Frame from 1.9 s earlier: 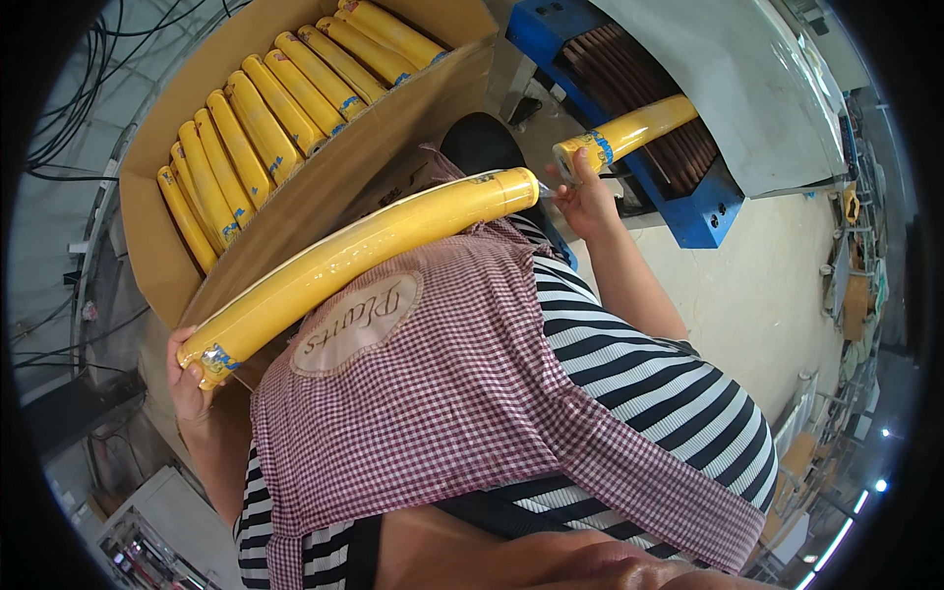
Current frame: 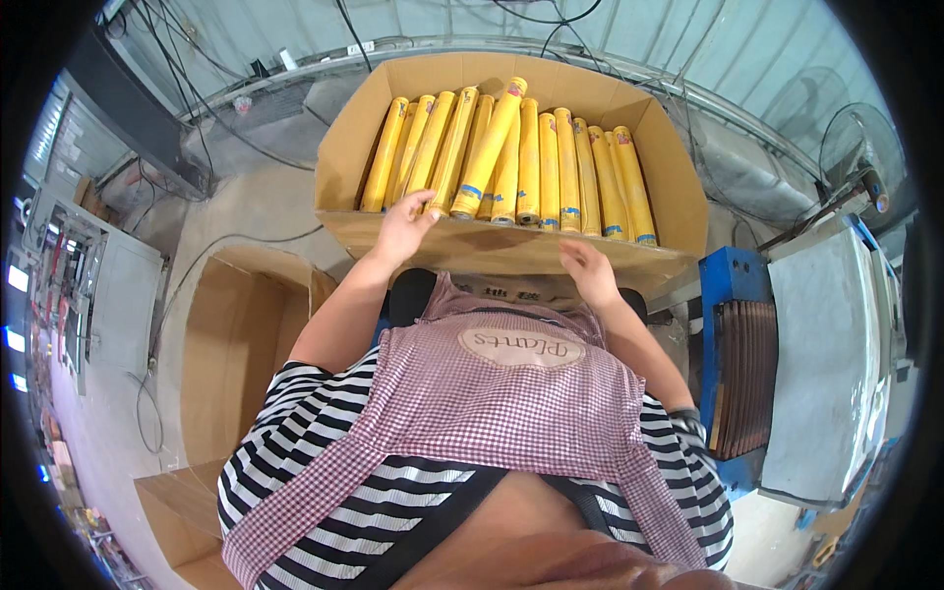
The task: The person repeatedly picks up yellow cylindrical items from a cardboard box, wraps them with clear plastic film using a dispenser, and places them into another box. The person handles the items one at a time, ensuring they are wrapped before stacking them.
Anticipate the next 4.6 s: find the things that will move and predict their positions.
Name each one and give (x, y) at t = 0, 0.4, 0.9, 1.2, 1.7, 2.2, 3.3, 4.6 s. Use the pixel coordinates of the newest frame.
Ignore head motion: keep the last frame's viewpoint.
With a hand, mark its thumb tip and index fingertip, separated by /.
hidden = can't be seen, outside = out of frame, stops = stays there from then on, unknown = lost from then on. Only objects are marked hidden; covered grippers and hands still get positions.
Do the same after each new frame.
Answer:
left hand: (436, 213)/(433, 191) (483, 241)/(489, 222) (465, 247)/(459, 232) (488, 258)/(486, 226) (465, 263)/(463, 240) (464, 256)/(465, 231) (456, 220)/(455, 200) (433, 225)/(431, 210)
right hand: (563, 257)/(566, 244) (640, 312)/(639, 304) (646, 322)/(646, 315) (647, 309)/(650, 302) (665, 388)/(666, 381) (667, 393)/(668, 387) (590, 257)/(588, 249) (749, 416)/(750, 435)

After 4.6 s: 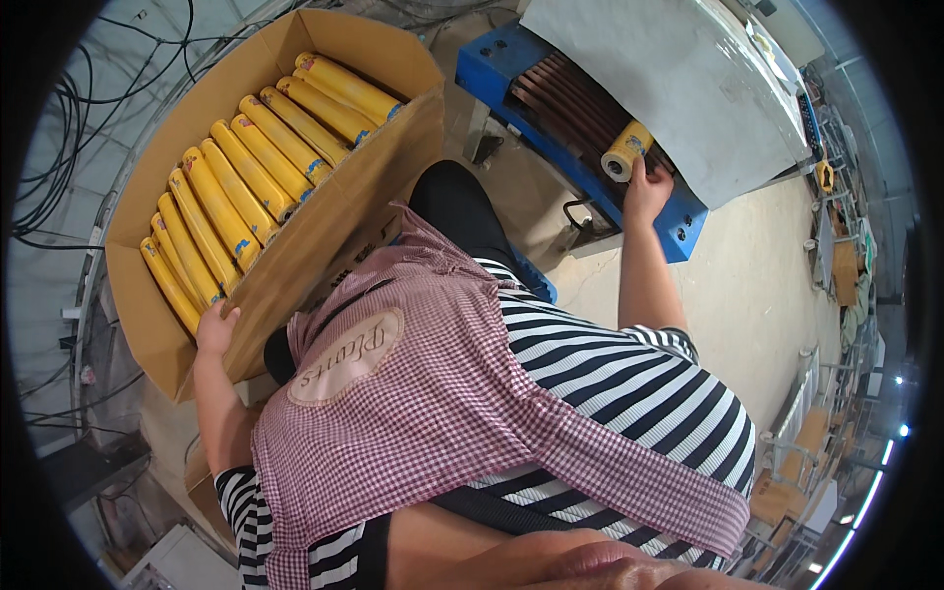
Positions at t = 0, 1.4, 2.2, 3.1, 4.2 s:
yellow wrapped roll: (630, 147) (385, 243) (217, 232) (218, 206) (220, 211)
left hand: (236, 311)/(226, 301) (240, 347)/(260, 326) (255, 431)/(267, 388) (255, 275)/(236, 259) (277, 293)/(258, 276)
right hand: (635, 157)/(655, 169) (555, 117)/(489, 115) (233, 174)/(202, 150) (441, 193)/(431, 194) (468, 192)/(464, 188)

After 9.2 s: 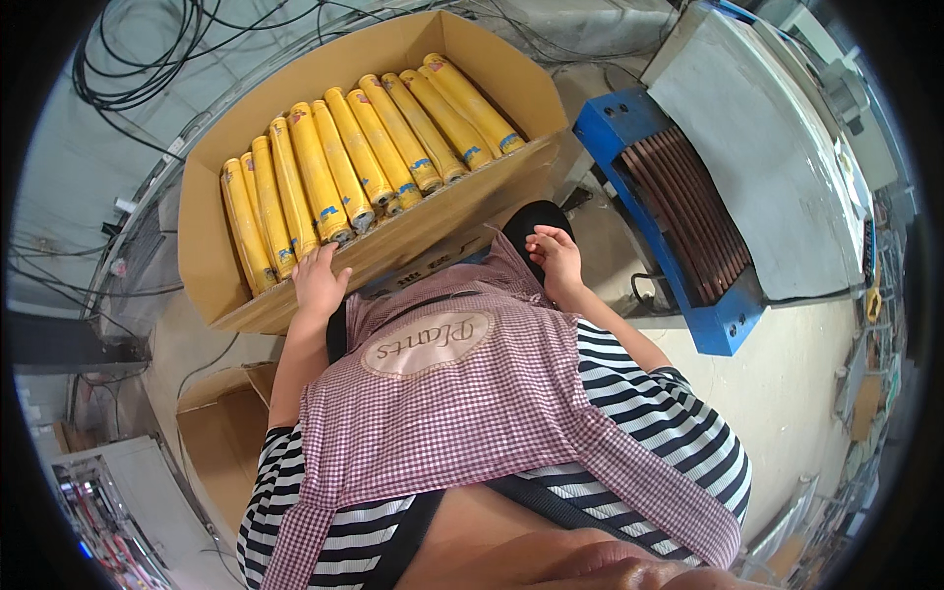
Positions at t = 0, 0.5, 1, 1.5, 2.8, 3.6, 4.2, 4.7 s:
yellow wrapped roll: hidden hidden hidden hidden (705, 246) (695, 255) (559, 253) (489, 270)
yellow wrapped roll: hidden hidden hidden hidden hidden hidden (713, 221) (690, 230)
left hand: (347, 270)/(334, 244) (346, 270)/(335, 244) (347, 270)/(335, 244) (348, 270)/(335, 244) (342, 267)/(331, 239) (446, 259)/(453, 203) (451, 300)/(484, 257) (365, 330)/(402, 278)
right hand: (540, 235)/(539, 229) (540, 235)/(539, 230) (539, 235)/(538, 230) (539, 236)/(538, 230) (692, 234)/(713, 247) (691, 241)/(674, 221) (659, 243)/(640, 231) (674, 244)/(653, 229)

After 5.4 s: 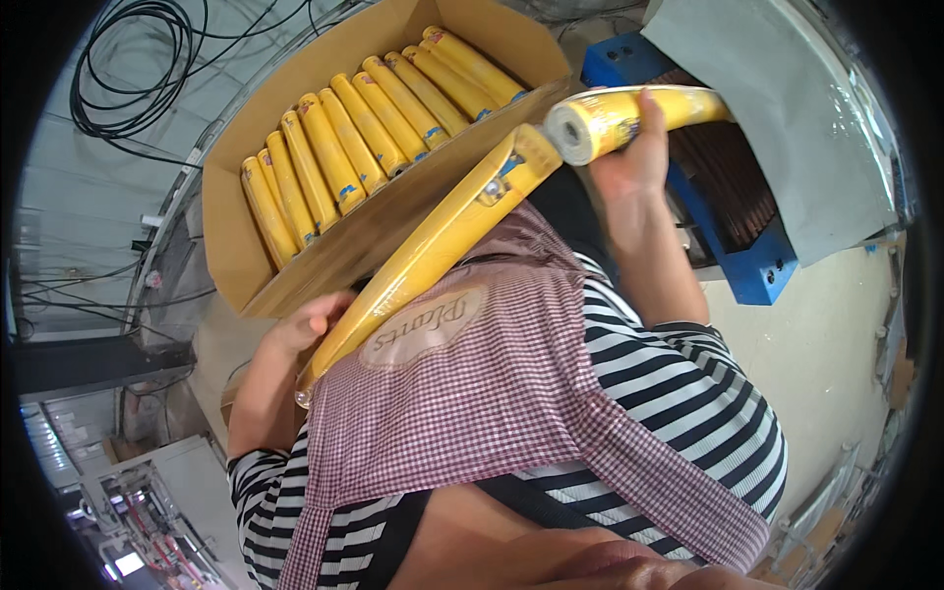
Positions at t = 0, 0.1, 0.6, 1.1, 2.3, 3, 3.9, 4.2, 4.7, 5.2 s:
yellow wrapped roll: (423, 254) (434, 242) (370, 250) (386, 270) (370, 130) stops
yellow wrapped roll: (642, 114) (618, 111) (544, 139) (515, 127) (496, 170) (367, 280) (247, 228) (290, 191) stops
yellow wrapped roll: hidden hidden (698, 114) (698, 114) (698, 114) (649, 131) (390, 82) (340, 130) stops
left hand: (321, 332)/(368, 313) (361, 305)/(407, 277) (362, 285)/(421, 219) (388, 213)/(419, 203) (498, 160)/(508, 171) (292, 405)/(309, 344) (220, 260)/(218, 257) (241, 217)/(216, 208) (386, 237)/(378, 215) (345, 192)/(346, 188)
right hand: (646, 91)/(618, 86) (621, 92)/(590, 87) (533, 128)/(483, 131) (524, 98)/(457, 113) (474, 216)/(456, 210) (683, 115)/(675, 109) (315, 63)/(327, 71) (369, 208)/(366, 186) (510, 222)/(511, 211) (521, 216)/(521, 209)

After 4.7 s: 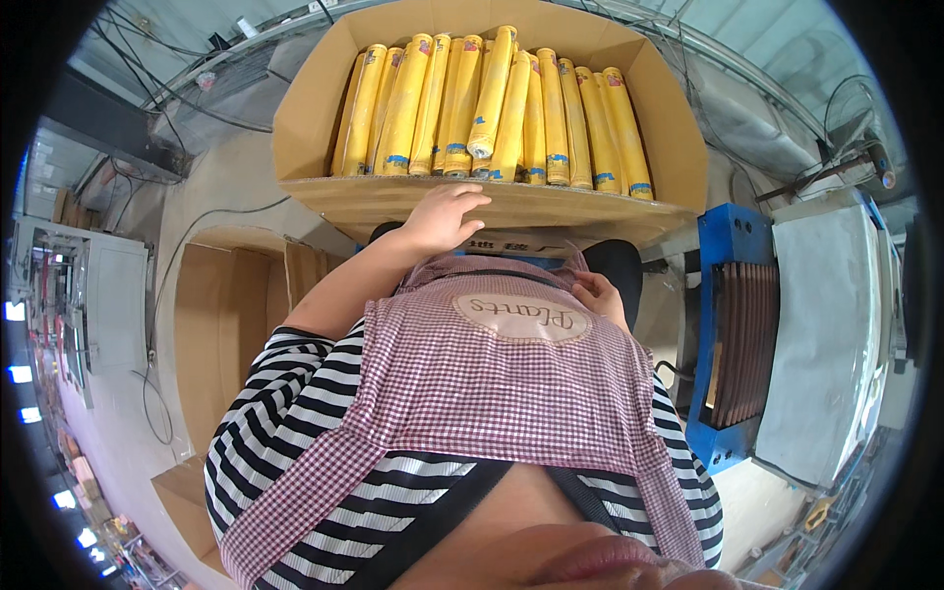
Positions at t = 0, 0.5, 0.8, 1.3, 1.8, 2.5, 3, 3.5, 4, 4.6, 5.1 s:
yellow wrapped roll: (510, 121) (510, 121) (511, 118) (509, 121) (522, 90) (530, 100) stops
yellow wrapped roll: hidden hidden hidden hidden hidden hidden (767, 390) (767, 390) (751, 392) (712, 317) (589, 273)
left hand: (478, 223)/(485, 199) (469, 154)/(470, 150) (499, 186)/(488, 187) (508, 211)/(499, 213) (539, 155)/(535, 139) (478, 219)/(473, 197) (475, 210)/(474, 188) (467, 205)/(470, 181) (479, 201)/(484, 176) (580, 310)/(606, 261) (353, 247)/(387, 247)
right hand: (576, 287)/(579, 277) (584, 288)/(585, 280) (599, 292)/(599, 286) (608, 292)/(606, 285) (604, 288)/(601, 282) (595, 281)/(591, 276) (595, 289)/(594, 284) (661, 342)/(663, 338) (739, 368)/(739, 386) (595, 310)/(623, 278) (777, 316)/(734, 217)

